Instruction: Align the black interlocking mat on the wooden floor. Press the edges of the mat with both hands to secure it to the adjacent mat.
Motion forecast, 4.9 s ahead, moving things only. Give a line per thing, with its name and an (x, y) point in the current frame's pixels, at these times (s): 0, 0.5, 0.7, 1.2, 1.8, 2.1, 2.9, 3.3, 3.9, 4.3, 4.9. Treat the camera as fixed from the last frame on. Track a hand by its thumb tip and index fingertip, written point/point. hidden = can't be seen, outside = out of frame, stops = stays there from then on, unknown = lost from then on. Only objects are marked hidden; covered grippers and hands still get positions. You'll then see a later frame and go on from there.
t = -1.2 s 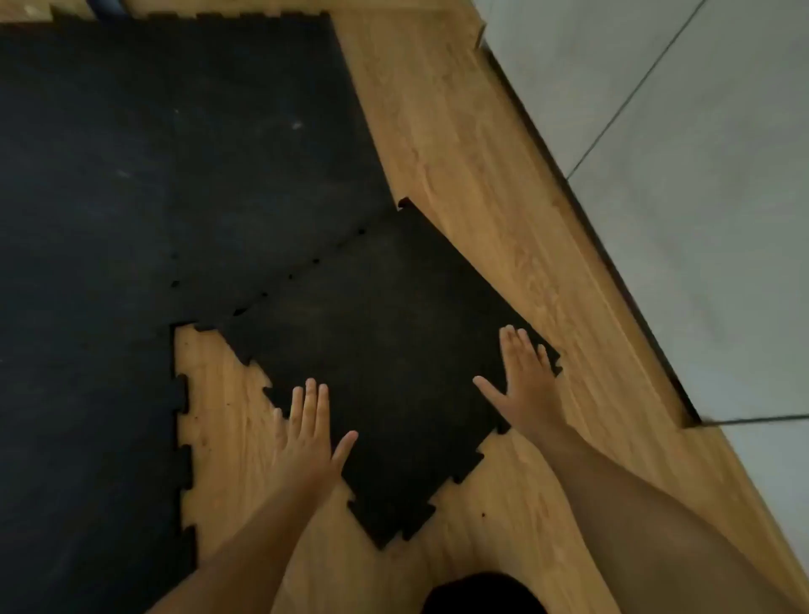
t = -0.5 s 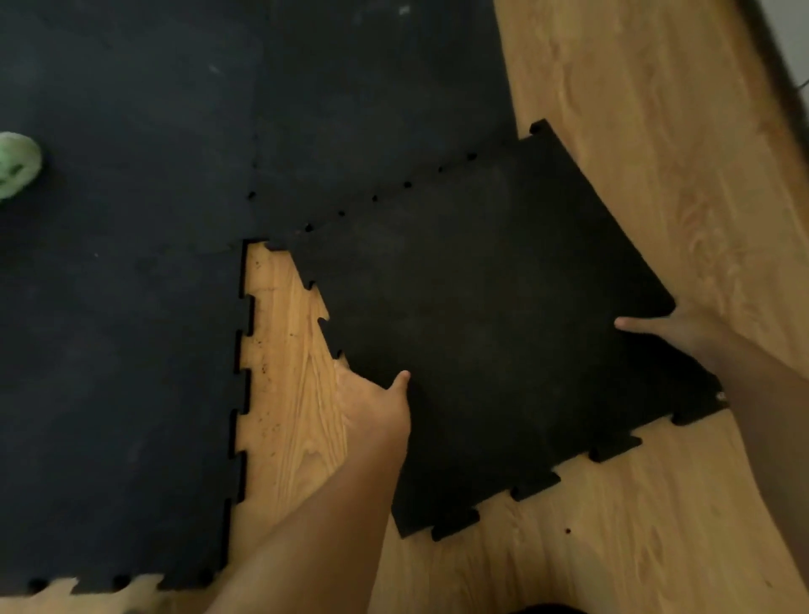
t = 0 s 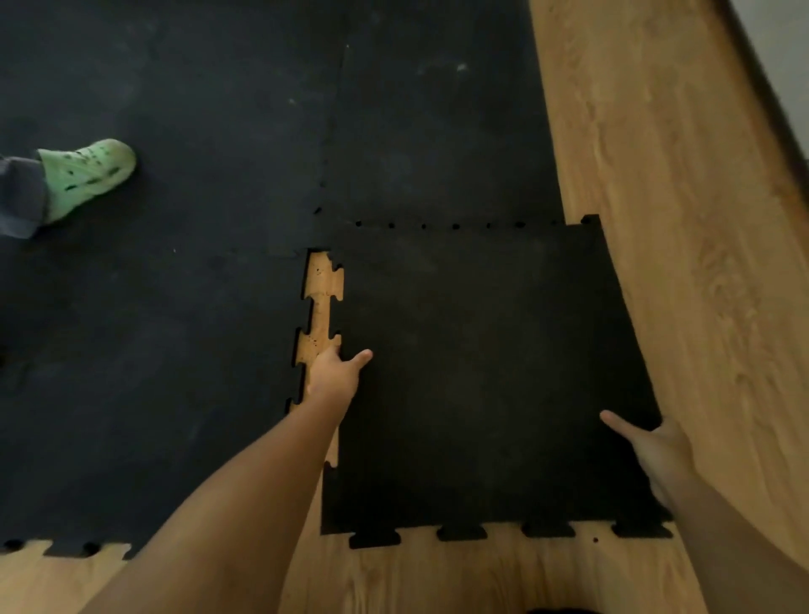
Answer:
black interlocking mat tile: (478, 367) (445, 400) (442, 398) (439, 394) (445, 386) stops
left hand: (366, 349)/(335, 343) (328, 386)/(299, 382) (329, 385)/(303, 390) (322, 381)/(296, 381) (354, 337)/(315, 282) (371, 298)/(340, 259) (375, 301)/(340, 262) (374, 306)/(342, 258) (357, 321)/(338, 255) (358, 319)/(340, 255) (329, 384)/(310, 335)
right hand: (602, 412)/(664, 408) (561, 466)/(628, 470) (557, 462)/(625, 467) (555, 454)/(622, 458) (473, 353)/(527, 310) (477, 266)/(521, 233) (465, 239)/(481, 207) (466, 236)/(482, 207) (359, 273)/(372, 230) (353, 272)/(354, 236) (312, 328)/(319, 289)

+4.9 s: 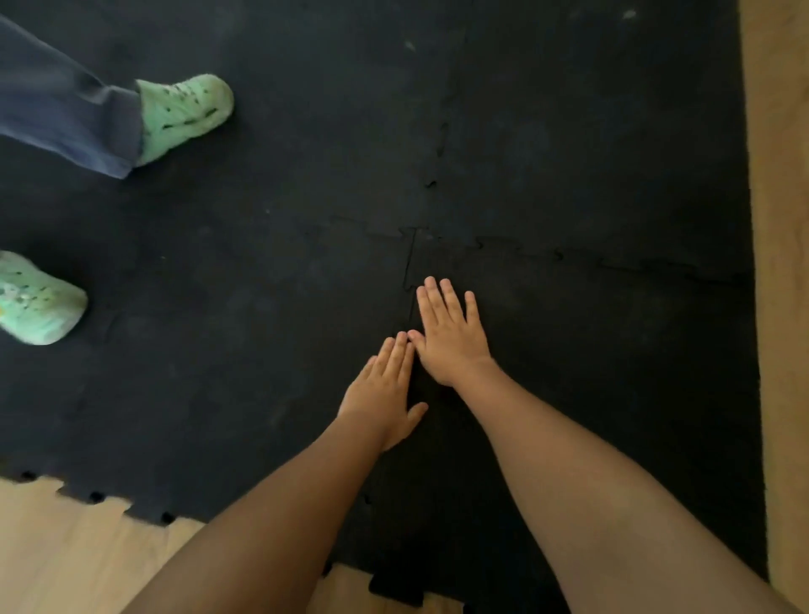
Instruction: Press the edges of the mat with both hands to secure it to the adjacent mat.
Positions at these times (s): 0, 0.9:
left hand: (426, 395)/(409, 335) (364, 607)/(367, 495)
right hand: (412, 326)/(424, 282) (368, 485)/(386, 433)

